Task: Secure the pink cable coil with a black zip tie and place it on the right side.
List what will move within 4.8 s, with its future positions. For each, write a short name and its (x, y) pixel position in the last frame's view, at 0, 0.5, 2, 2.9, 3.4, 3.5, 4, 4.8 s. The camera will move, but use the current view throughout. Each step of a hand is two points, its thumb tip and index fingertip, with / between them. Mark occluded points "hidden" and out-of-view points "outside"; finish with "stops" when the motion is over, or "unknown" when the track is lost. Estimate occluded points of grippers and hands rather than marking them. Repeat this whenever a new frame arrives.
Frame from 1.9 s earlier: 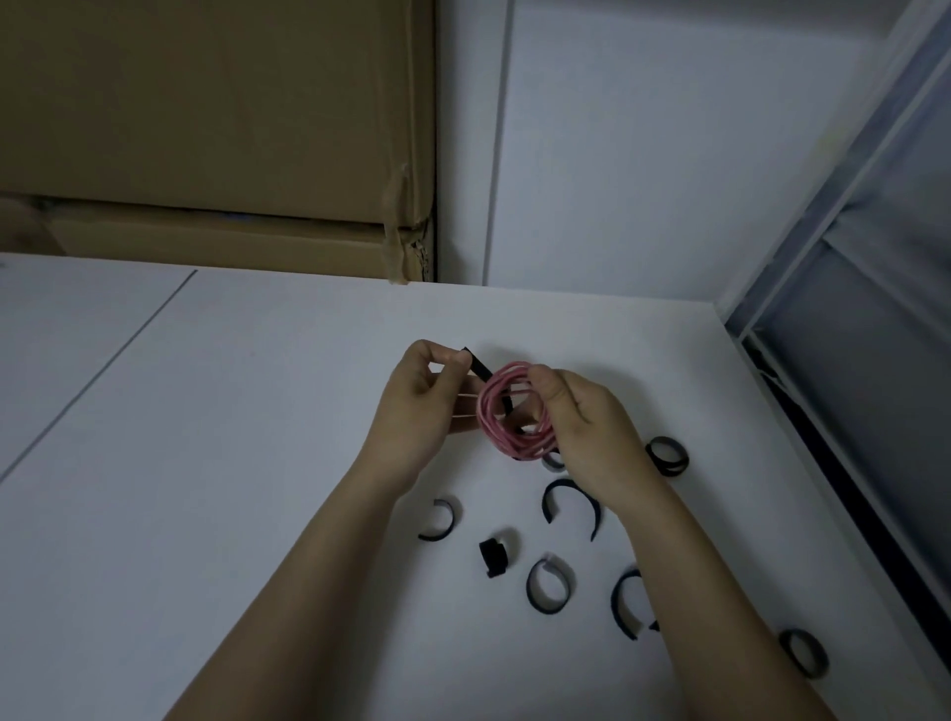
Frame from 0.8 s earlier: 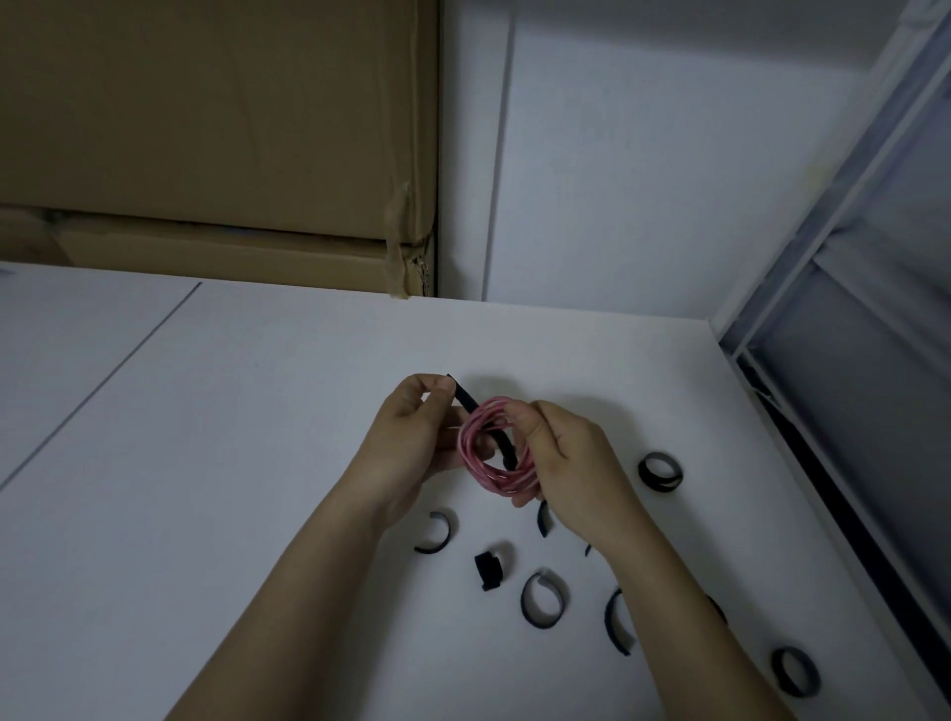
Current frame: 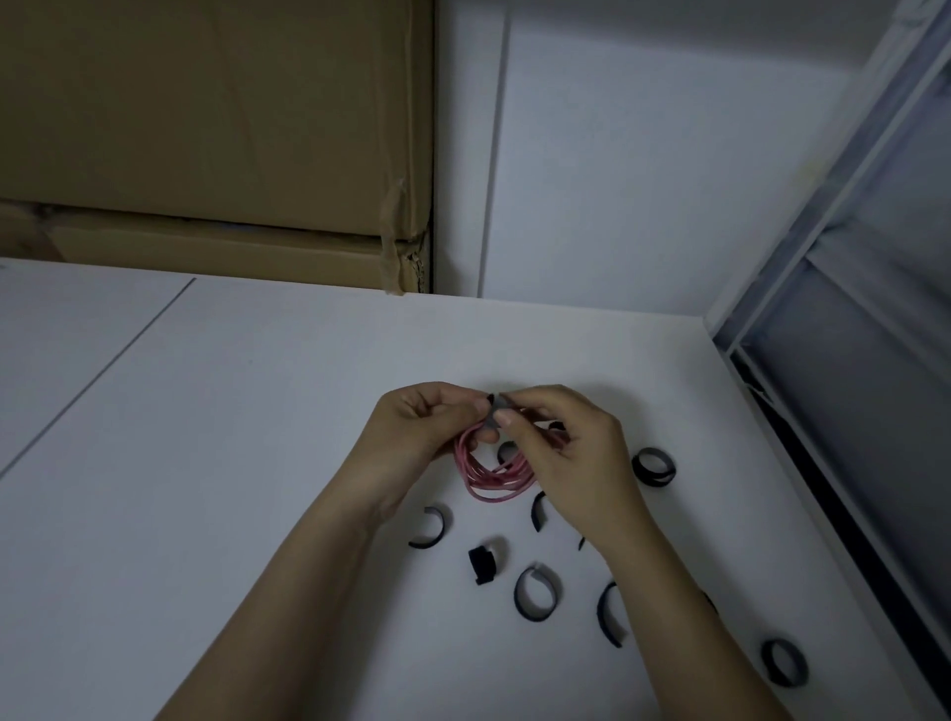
pink cable coil: (496, 458) (504, 457) (528, 477) (491, 462) (493, 453) (496, 453) (508, 448) (592, 354)
black strap tie: (499, 407) (515, 406) (563, 398) (496, 418) (503, 417) (503, 415) (509, 405) (569, 307)
left hand: (481, 405)/(495, 407) (502, 422)/(503, 387) (508, 436)/(536, 421) (491, 411)/(496, 412) (501, 417)/(502, 402) (496, 427)/(500, 405) (504, 423)/(513, 394) (570, 321)/(563, 308)
right hand: (500, 415)/(497, 402) (514, 409)/(514, 403) (557, 405)/(545, 411) (513, 415)/(491, 402) (522, 414)/(501, 396) (522, 412)/(500, 394) (527, 408)/(520, 384) (601, 356)/(606, 307)

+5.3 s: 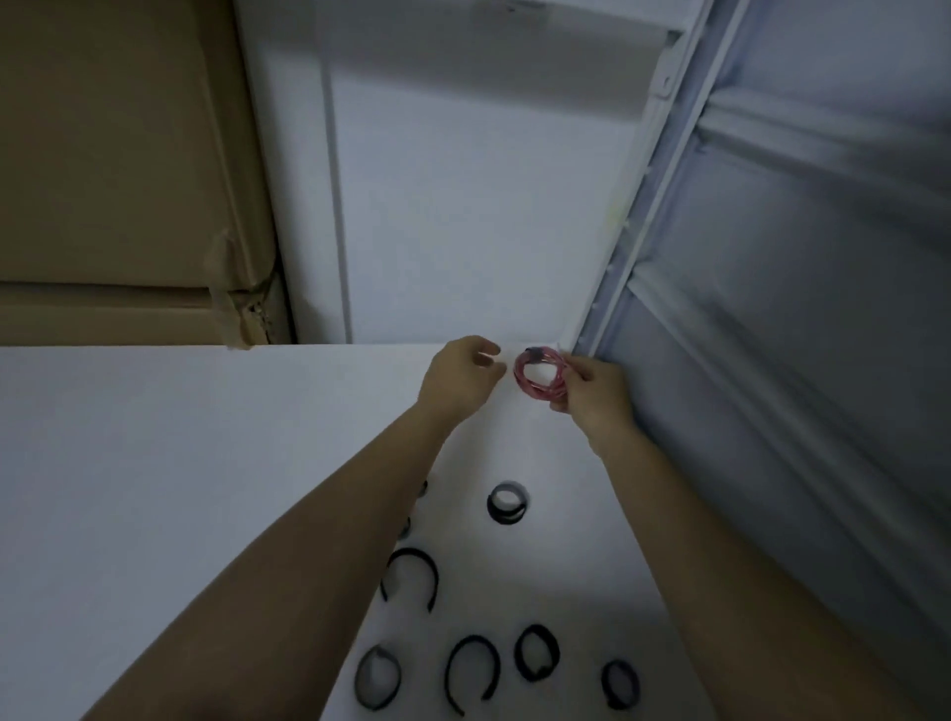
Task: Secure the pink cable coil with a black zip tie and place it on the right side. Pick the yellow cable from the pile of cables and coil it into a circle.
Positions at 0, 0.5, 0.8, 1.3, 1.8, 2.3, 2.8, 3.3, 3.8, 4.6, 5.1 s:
pink cable coil: (541, 373) (548, 371) (550, 375) (535, 422) hidden hidden hidden hidden hidden hidden hidden
left hand: (504, 359)/(495, 350) (458, 367)/(464, 357) (443, 358)/(443, 348) outside unknown
right hand: (566, 371)/(549, 365) (532, 361)/(555, 372) (549, 366)/(574, 351) (84, 461)/(61, 411) outside unknown

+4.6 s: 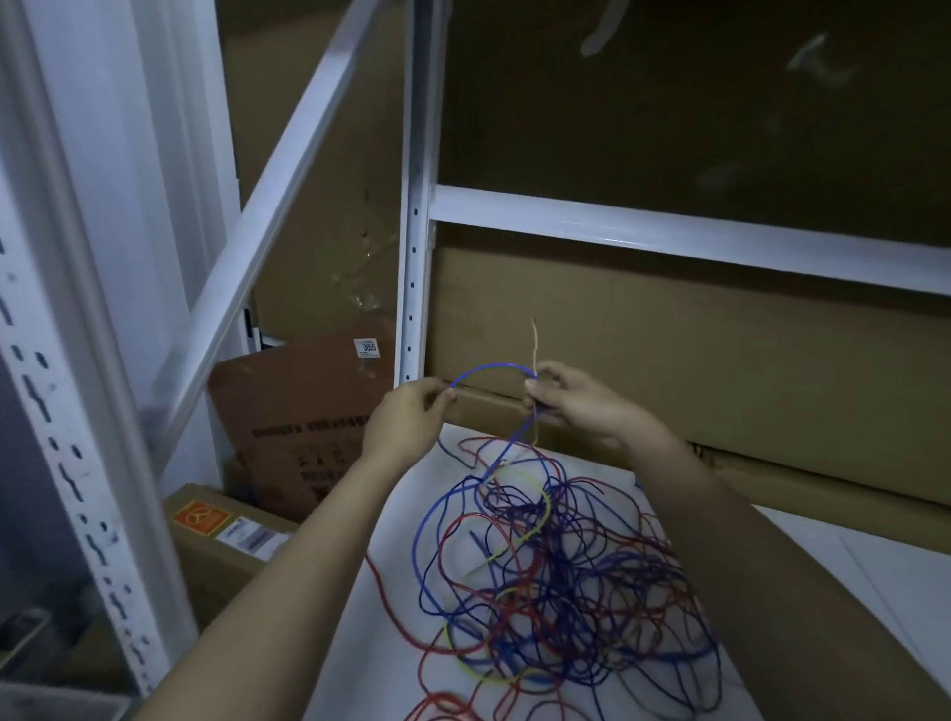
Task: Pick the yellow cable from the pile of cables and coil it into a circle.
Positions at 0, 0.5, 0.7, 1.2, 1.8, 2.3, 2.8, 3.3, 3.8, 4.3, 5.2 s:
yellow cable: (535, 401) (562, 340) (569, 322) (529, 351) (575, 311) (541, 389) (484, 470) (491, 450) (497, 408) (500, 390) (503, 379)
tangled blue and red cables: (542, 572) (547, 562) (555, 567) (565, 538) stops
left hand: (451, 387)/(453, 405) (434, 418)/(439, 435) (425, 430)/(431, 427) (505, 347)/(512, 313) (538, 274)/(557, 297) (498, 365)/(524, 363) (473, 397)/(488, 387) (487, 400)/(487, 378) (489, 417)/(519, 437) (482, 416)/(496, 438) (461, 365)/(478, 378)
right hand: (523, 384)/(521, 385) (576, 321)/(555, 339) (562, 318)/(546, 337) (534, 347)/(527, 361) (588, 323)/(566, 334) (566, 406)/(565, 415) (500, 474)/(488, 454) (516, 462)/(505, 463) (514, 384)/(518, 382) (530, 380)/(525, 383) (543, 420)/(522, 420)

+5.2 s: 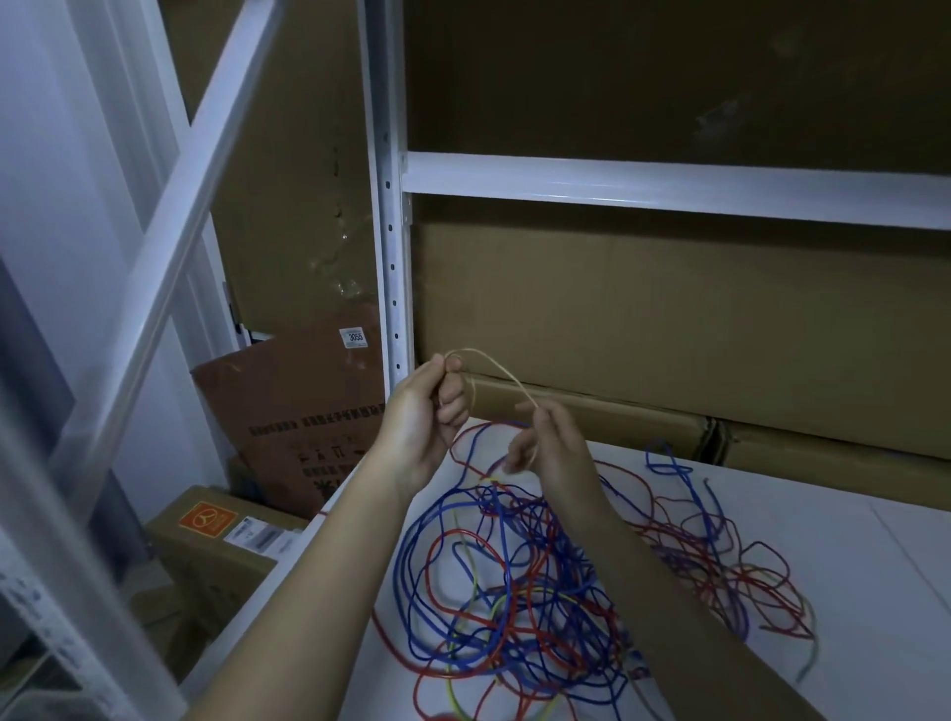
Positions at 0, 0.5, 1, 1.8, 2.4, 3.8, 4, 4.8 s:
yellow cable: (493, 364) (455, 415) (447, 398) (481, 240) (499, 354) (507, 355) (526, 328) (478, 382)
left hand: (440, 355)/(458, 370) (435, 345)/(459, 336) (450, 372)/(448, 383) (433, 255)/(456, 315) (459, 383)/(454, 432) (472, 399)/(482, 450) (490, 365)/(499, 418) (436, 308)/(458, 305)
right hand: (536, 410)/(513, 411) (473, 450)/(452, 440) (467, 462)/(467, 437) (482, 218)/(484, 191) (522, 391)/(536, 346) (583, 489)/(599, 454) (563, 379)/(570, 341) (502, 410)/(496, 433)

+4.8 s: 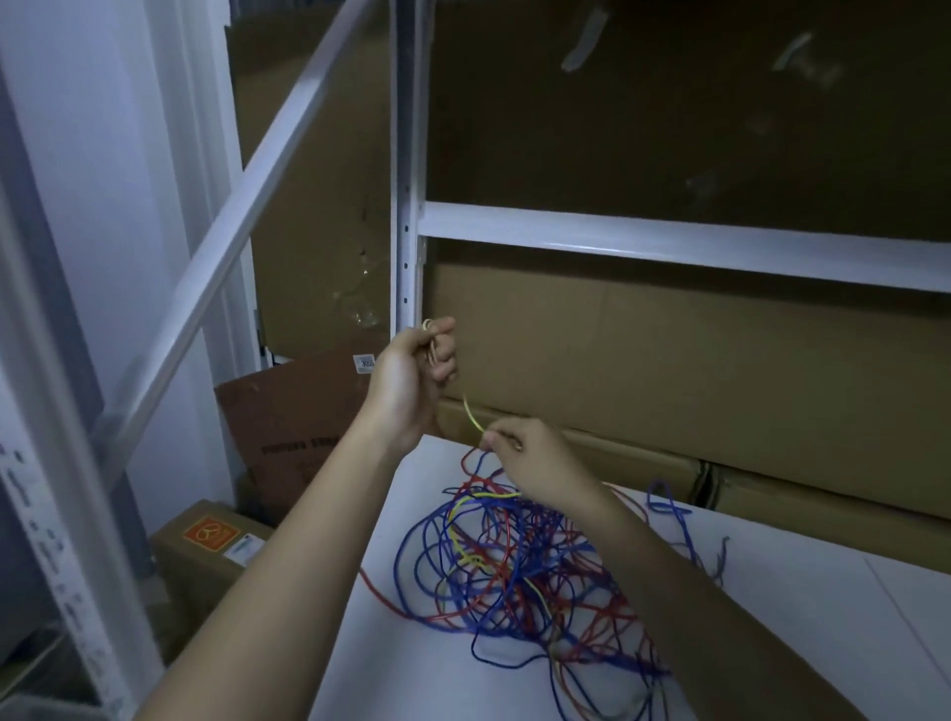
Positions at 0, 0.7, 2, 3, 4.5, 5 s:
yellow cable: (465, 401) (509, 432) (431, 407) (465, 489) (525, 80) (509, 229)
left hand: (431, 332)/(449, 329) (493, 432)/(494, 463) (394, 368)/(411, 391) (441, 459)/(423, 504) (451, 140)/(483, 199) (434, 186)/(460, 233)
right hand: (487, 430)/(481, 452) (510, 435)/(515, 413) (496, 473)/(481, 465) (483, 522)/(477, 522) (571, 100)/(553, 105) (527, 340)/(524, 353)

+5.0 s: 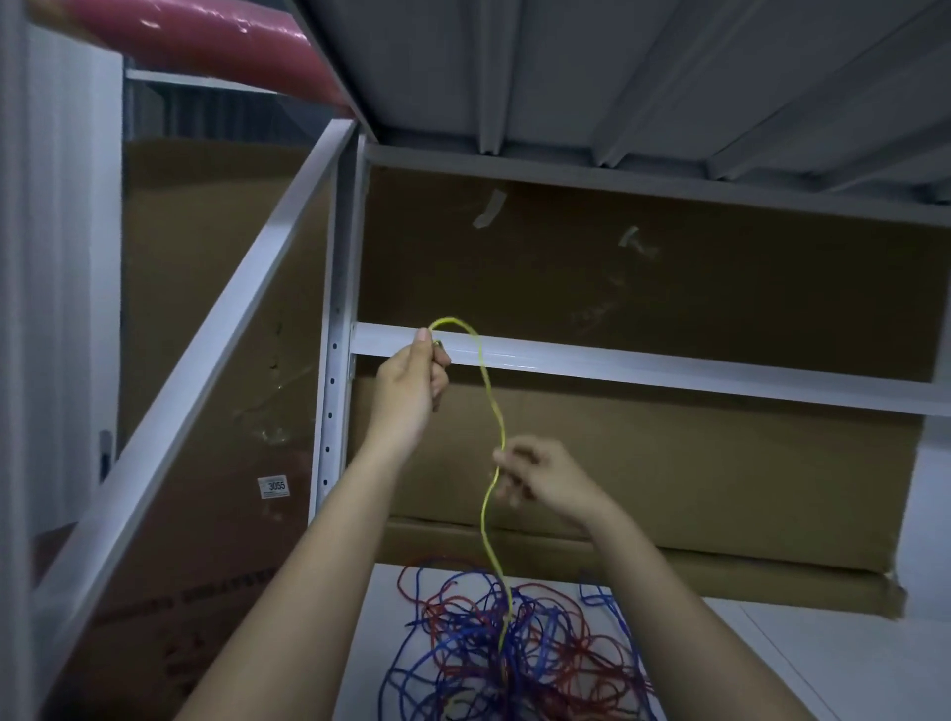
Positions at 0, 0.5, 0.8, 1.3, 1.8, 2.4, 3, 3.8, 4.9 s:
yellow cable: (481, 364) (491, 355) (445, 428) (398, 502) (444, 584) (404, 541) (480, 573) (474, 487) (525, 362)
left hand: (419, 329)/(446, 370) (417, 371)/(441, 404) (408, 420)/(442, 436) (405, 495)/(420, 500) (437, 563)/(434, 618) (409, 539)/(426, 534) (512, 566)/(492, 601) (441, 471)/(454, 516) (459, 367)/(471, 399)
right hand: (495, 456)/(497, 469) (561, 398)/(549, 407) (516, 507)/(508, 508) (453, 607)/(449, 612) (462, 561)/(453, 559) (445, 619)/(450, 650) (509, 574)/(501, 591) (490, 550)/(490, 576) (563, 380)/(556, 386)

